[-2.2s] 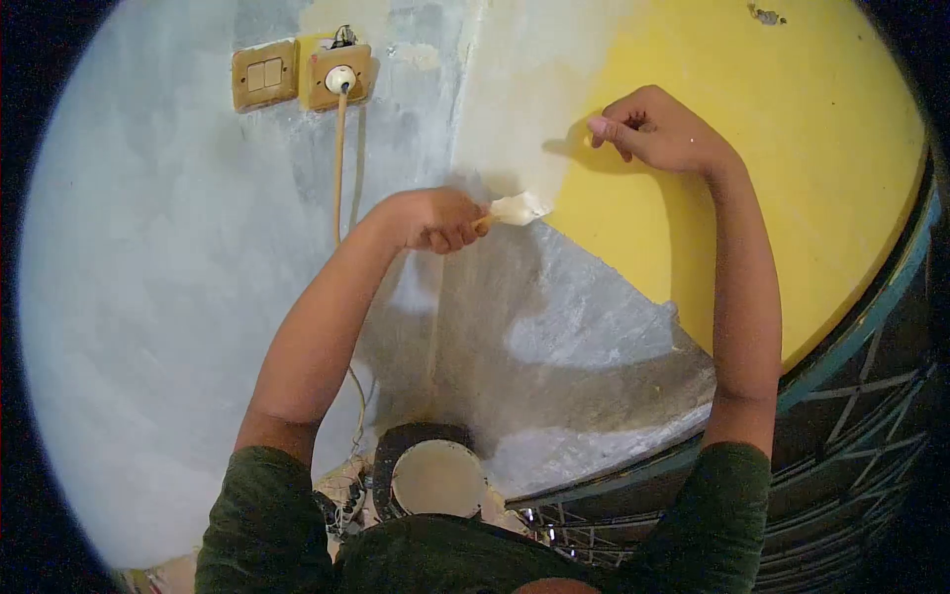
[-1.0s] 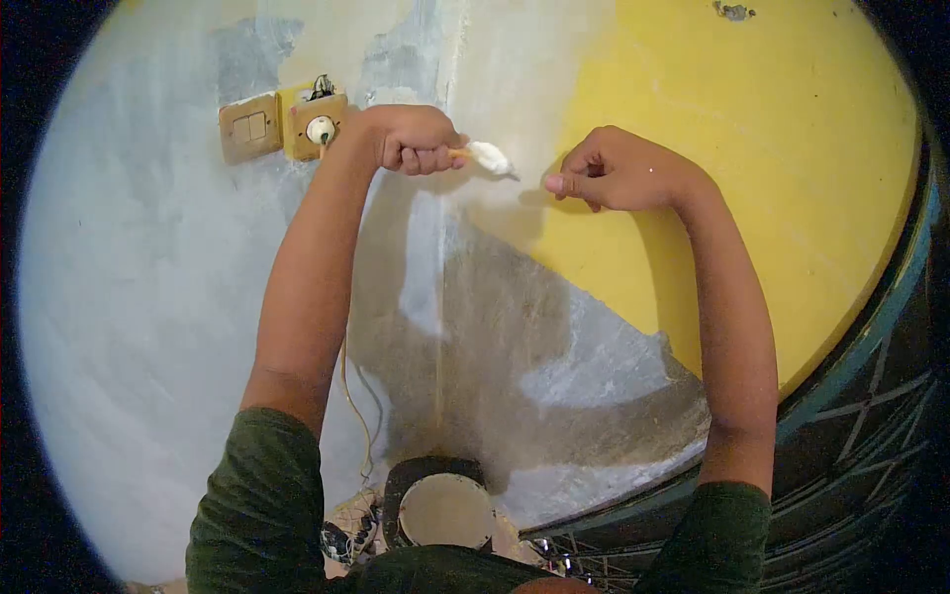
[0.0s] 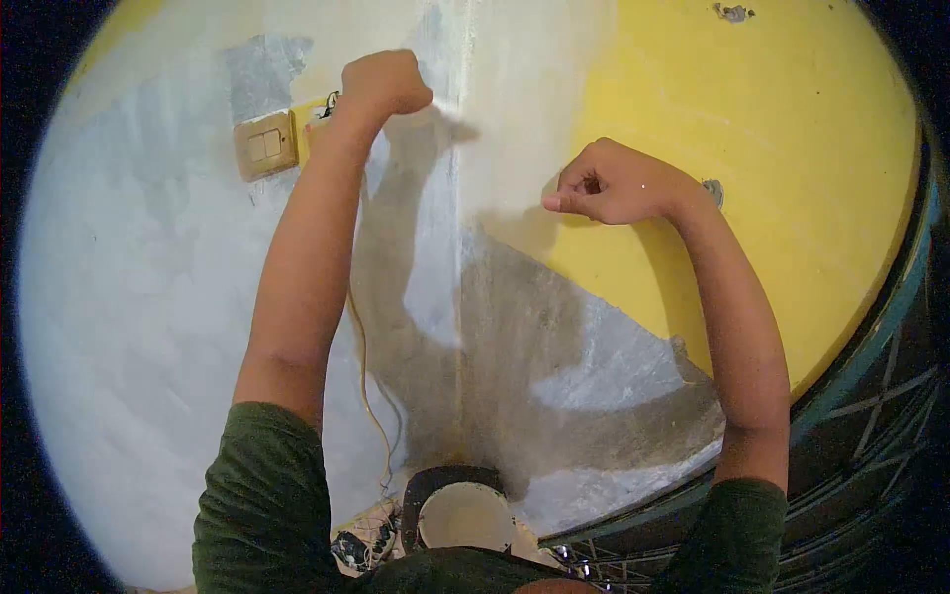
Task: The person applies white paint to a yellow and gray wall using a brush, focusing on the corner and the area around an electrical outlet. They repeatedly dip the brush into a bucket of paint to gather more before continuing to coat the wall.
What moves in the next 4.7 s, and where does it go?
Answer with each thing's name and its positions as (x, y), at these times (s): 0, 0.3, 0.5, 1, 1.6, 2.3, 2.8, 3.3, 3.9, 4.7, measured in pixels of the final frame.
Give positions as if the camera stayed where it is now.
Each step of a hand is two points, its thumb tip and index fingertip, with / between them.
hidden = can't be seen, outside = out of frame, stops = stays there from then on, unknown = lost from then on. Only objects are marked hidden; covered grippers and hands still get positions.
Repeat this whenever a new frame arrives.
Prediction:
paintbrush with red-tipped wooden handle: (463, 89) (456, 69) (446, 37) (462, 89) (453, 471) (430, 542) (432, 561) (461, 538) (475, 522) (472, 513)
left hand: (418, 87)/(410, 82) (431, 67)/(421, 59) (428, 46)/(416, 42) (443, 95)/(431, 89) (444, 485)/(437, 486) (427, 555)/(429, 559) (419, 574)/(419, 580) (396, 569)/(401, 567) (389, 555)/(393, 552) (385, 562)/(389, 559)
right hand: (558, 205)/(603, 202) (557, 210)/(600, 206) (561, 207)/(603, 207) (554, 219)/(599, 217) (463, 506)/(468, 501) (434, 553)/(422, 550) (431, 564)/(421, 566) (457, 539)/(455, 543) (468, 525)/(470, 527) (447, 523)/(447, 526)

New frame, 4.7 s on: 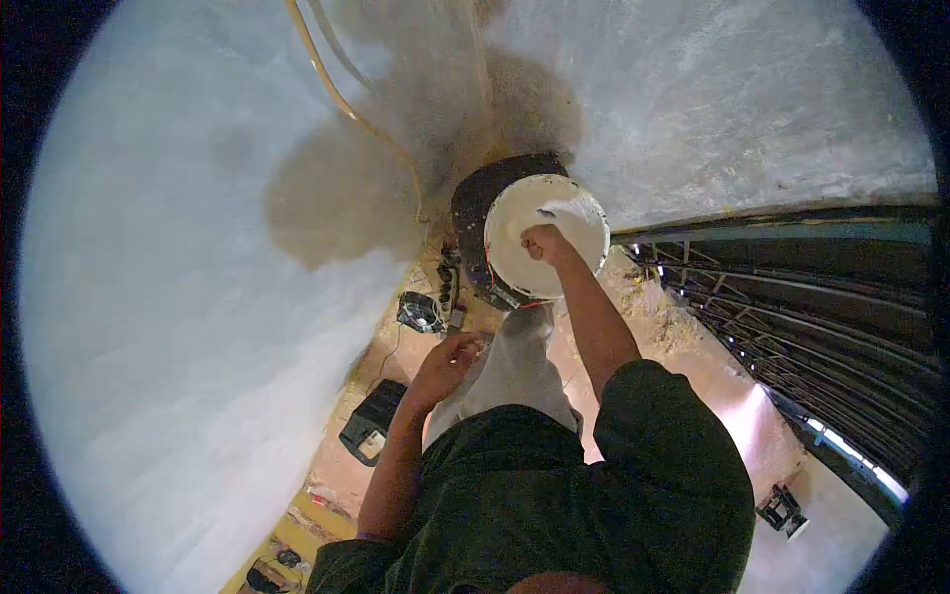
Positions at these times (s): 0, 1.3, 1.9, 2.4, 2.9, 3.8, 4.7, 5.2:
paintbrush with red-tipped wooden handle: (548, 220) (507, 322) (473, 362) hidden hidden hidden hidden hidden
left hand: (474, 350)/(476, 339) (512, 380)/(512, 362) (487, 444)/(501, 433) outside unknown
right hand: (521, 244)/(522, 248) (513, 355)/(509, 342) (515, 394)/(511, 372) unknown

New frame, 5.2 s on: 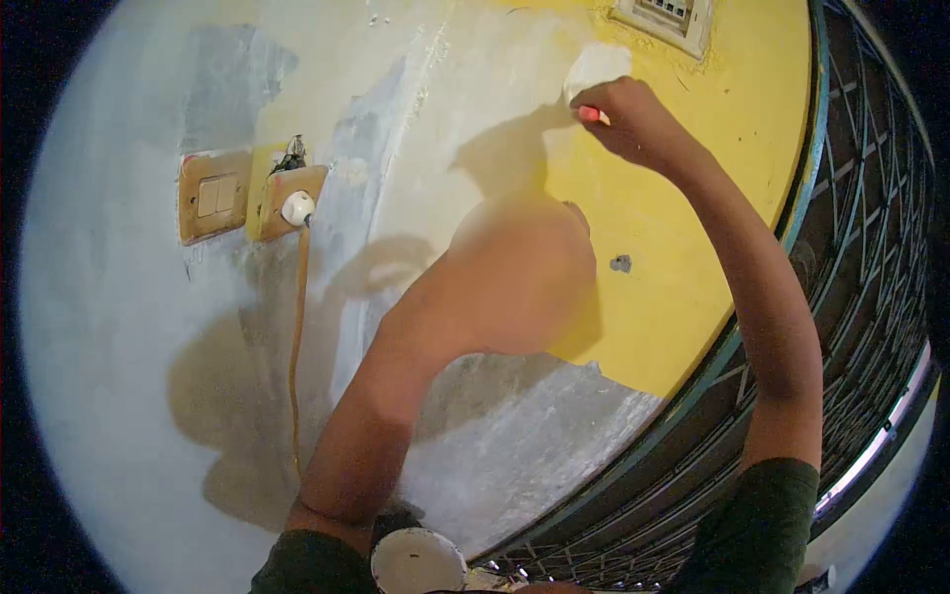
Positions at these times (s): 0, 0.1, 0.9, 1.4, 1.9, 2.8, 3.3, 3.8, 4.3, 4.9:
paintbrush with red-tipped wooden handle: (585, 110) (583, 111) (600, 6) (564, 162) (574, 150) (550, 98) (495, 283) (576, 90) (517, 300) (565, 203)
left hand: (564, 286)/(576, 270) (557, 299)/(570, 281) (527, 337)/(542, 315) (535, 341)/(549, 331) (560, 380)/(579, 369) (532, 452)/(546, 428) (540, 459)/(554, 439) (538, 460)/(554, 442) (557, 466)/(571, 446) (561, 467)/(579, 448)
right hand: (588, 114)/(587, 107) (586, 119)/(584, 112) (605, 12)/(607, 14) (564, 164)/(562, 154) (587, 149)/(576, 137) (569, 106)/(561, 97) (506, 299)/(502, 293) (586, 112)/(581, 107) (532, 316)/(524, 308) (558, 227)/(549, 218)

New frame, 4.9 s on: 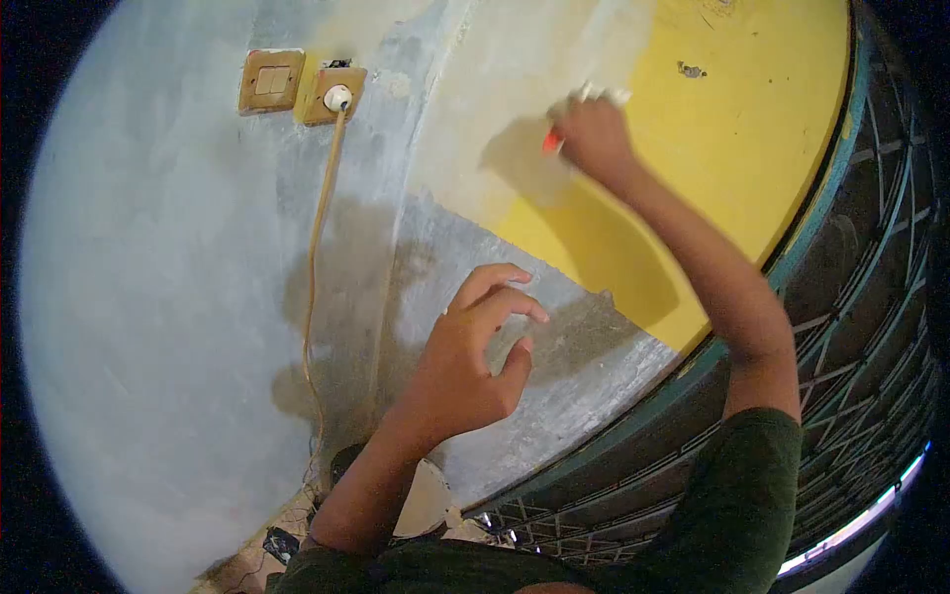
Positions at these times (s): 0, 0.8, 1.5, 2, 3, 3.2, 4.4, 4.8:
paintbrush with red-tipped wooden handle: (579, 113) outside (514, 38) outside outside (515, 49) (497, 33) outside
left hand: (517, 344)/(537, 320) (508, 327)/(527, 301) (477, 226)/(495, 197) (449, 230)/(466, 199) (452, 251)/(468, 225) unknown
right hand: (572, 135)/(564, 126) outside (528, 43)/(526, 40) outside outside (532, 57)/(524, 52) (493, 32)/(493, 25) outside

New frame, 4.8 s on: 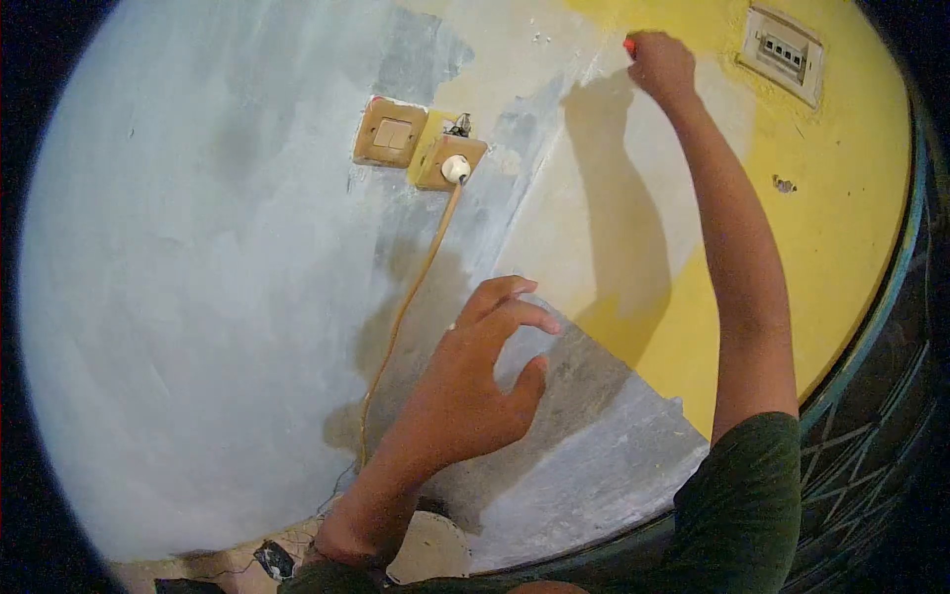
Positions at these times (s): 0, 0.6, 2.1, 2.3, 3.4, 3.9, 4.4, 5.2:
paintbrush with red-tipped wooden handle: (632, 49) (540, 250) (582, 215) (649, 153) (659, 206) (566, 294) (648, 205) (685, 210)
left hand: (534, 363)/(550, 332) (518, 432)/(530, 399) (535, 523)/(550, 501) (549, 518)/(571, 497) (550, 516)/(571, 498) (549, 509)/(566, 490) (537, 498)/(554, 478) (551, 513)/(571, 496)
right hand: (632, 56)/(632, 53) (517, 261)/(520, 262) (580, 234)/(578, 224) (653, 175)/(646, 169) (644, 211)/(646, 210) (570, 312)/(571, 302) (630, 217)/(631, 213) (683, 224)/(679, 217)

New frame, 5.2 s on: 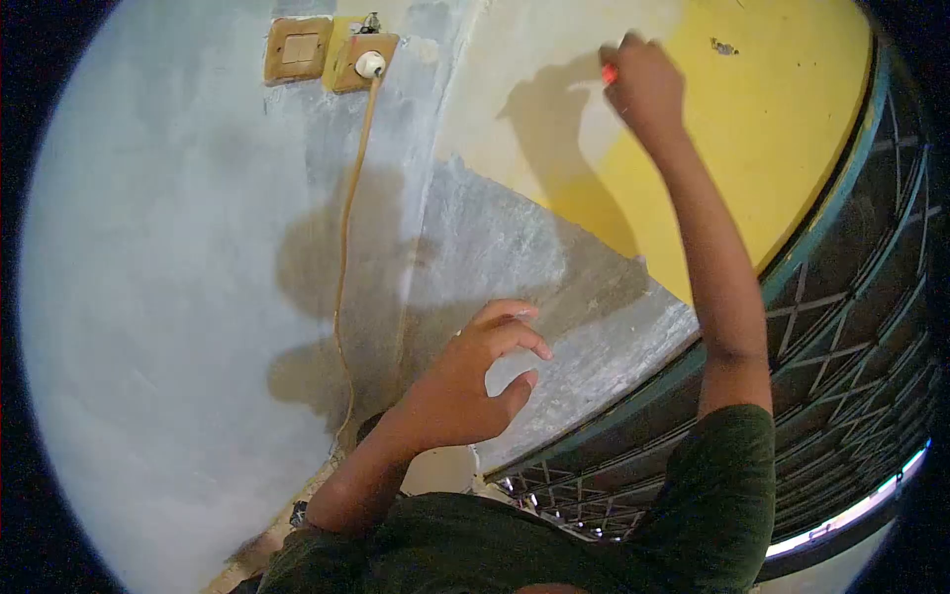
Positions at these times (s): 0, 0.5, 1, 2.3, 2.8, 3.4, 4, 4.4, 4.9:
paintbrush with red-tipped wooden handle: (615, 67) (536, 220) (597, 81) (517, 267) (518, 346) (493, 298) (590, 125) (519, 215) (584, 123)
left hand: (527, 380)/(542, 358) (514, 402)/(531, 379) (504, 398)/(524, 376) (476, 328)/(487, 320) (507, 365)/(514, 371) (500, 302)/(509, 312) (586, 126)/(580, 151) (515, 213)/(514, 232) (580, 110)/(583, 123)
right hand: (614, 80)/(609, 74) (539, 229)/(541, 223) (582, 95)/(582, 90) (522, 279)/(517, 271) (512, 376)/(523, 375) (561, 362)/(545, 351) (567, 335)/(565, 315) (551, 330)/(552, 314) (557, 322)/(556, 308)

